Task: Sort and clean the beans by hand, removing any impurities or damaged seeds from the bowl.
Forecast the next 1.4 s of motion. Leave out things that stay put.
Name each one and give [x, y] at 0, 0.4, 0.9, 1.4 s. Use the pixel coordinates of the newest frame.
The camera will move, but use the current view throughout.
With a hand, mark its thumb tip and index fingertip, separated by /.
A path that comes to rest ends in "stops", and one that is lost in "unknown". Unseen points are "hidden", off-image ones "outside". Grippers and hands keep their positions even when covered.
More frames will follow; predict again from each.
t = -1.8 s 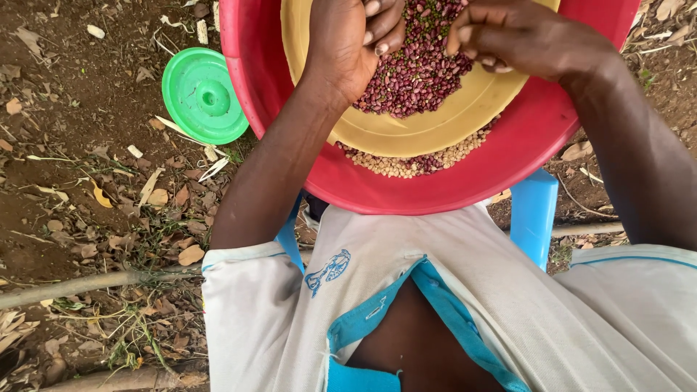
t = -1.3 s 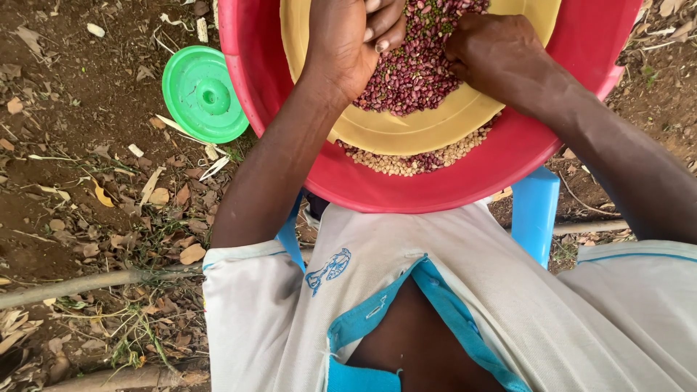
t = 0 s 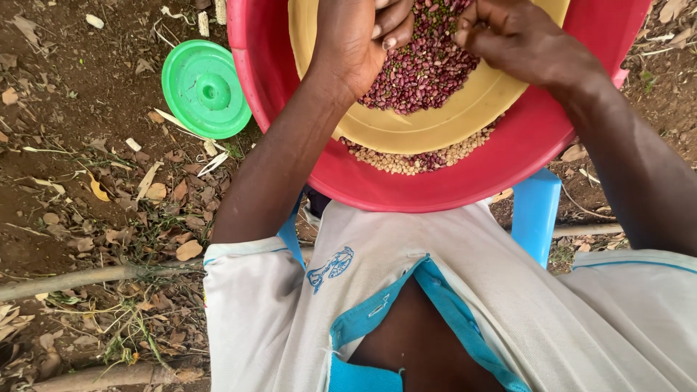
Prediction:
left hand: outside outside/[405, 4] outside/[449, 22] outside
right hand: [462, 46]/[463, 47] [469, 34]/[467, 53] [511, 3]/[450, 3] outside

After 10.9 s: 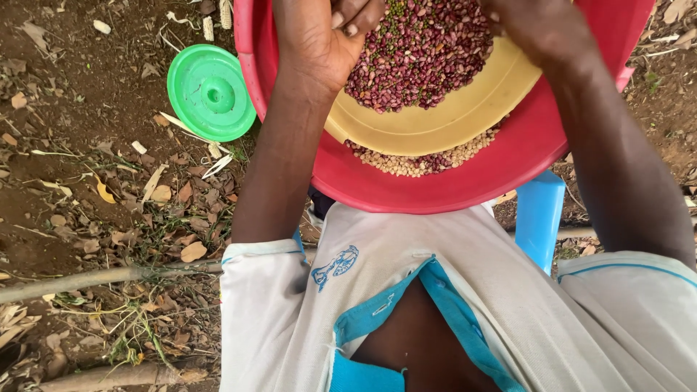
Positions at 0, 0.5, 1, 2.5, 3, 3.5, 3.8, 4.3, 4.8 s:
pile of red and green beans: [419, 52] [419, 52] [419, 52] [419, 52] [419, 52] [419, 52] [419, 52] [419, 52] [410, 18]
right hand: [475, 5]/[473, 4] outside/[471, 5] outside unknown

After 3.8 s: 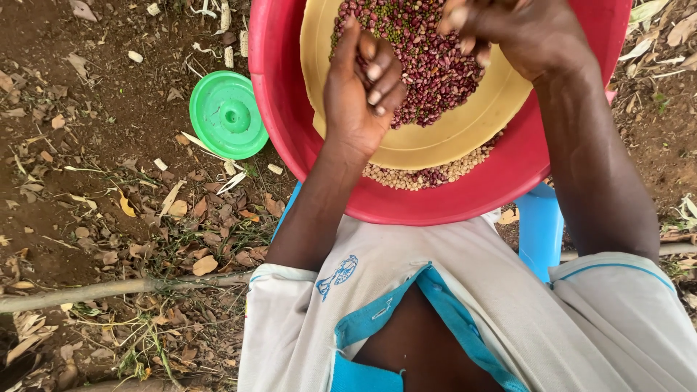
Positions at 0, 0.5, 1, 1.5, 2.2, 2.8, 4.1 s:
pile of red and green beans: [423, 57] [423, 57] [407, 52] [408, 61] stops
left hand: [353, 26]/[369, 57] [288, 6]/[302, 23] [292, 8]/[298, 41] [287, 12]/[292, 44] [282, 9]/[296, 49] [285, 6]/[295, 56] [305, 4]/[307, 58]
right hand: [443, 20]/[450, 18] [509, 13]/[479, 17] [383, 83]/[365, 47] [405, 121]/[388, 121] [433, 107]/[411, 109] [473, 76]/[474, 84] [444, 182]/[417, 157]

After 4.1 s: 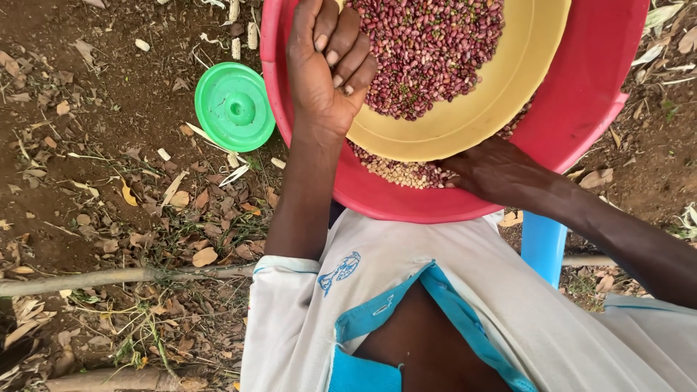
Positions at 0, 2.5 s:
left hand: outside/[322, 47] [317, 2]/[320, 33]

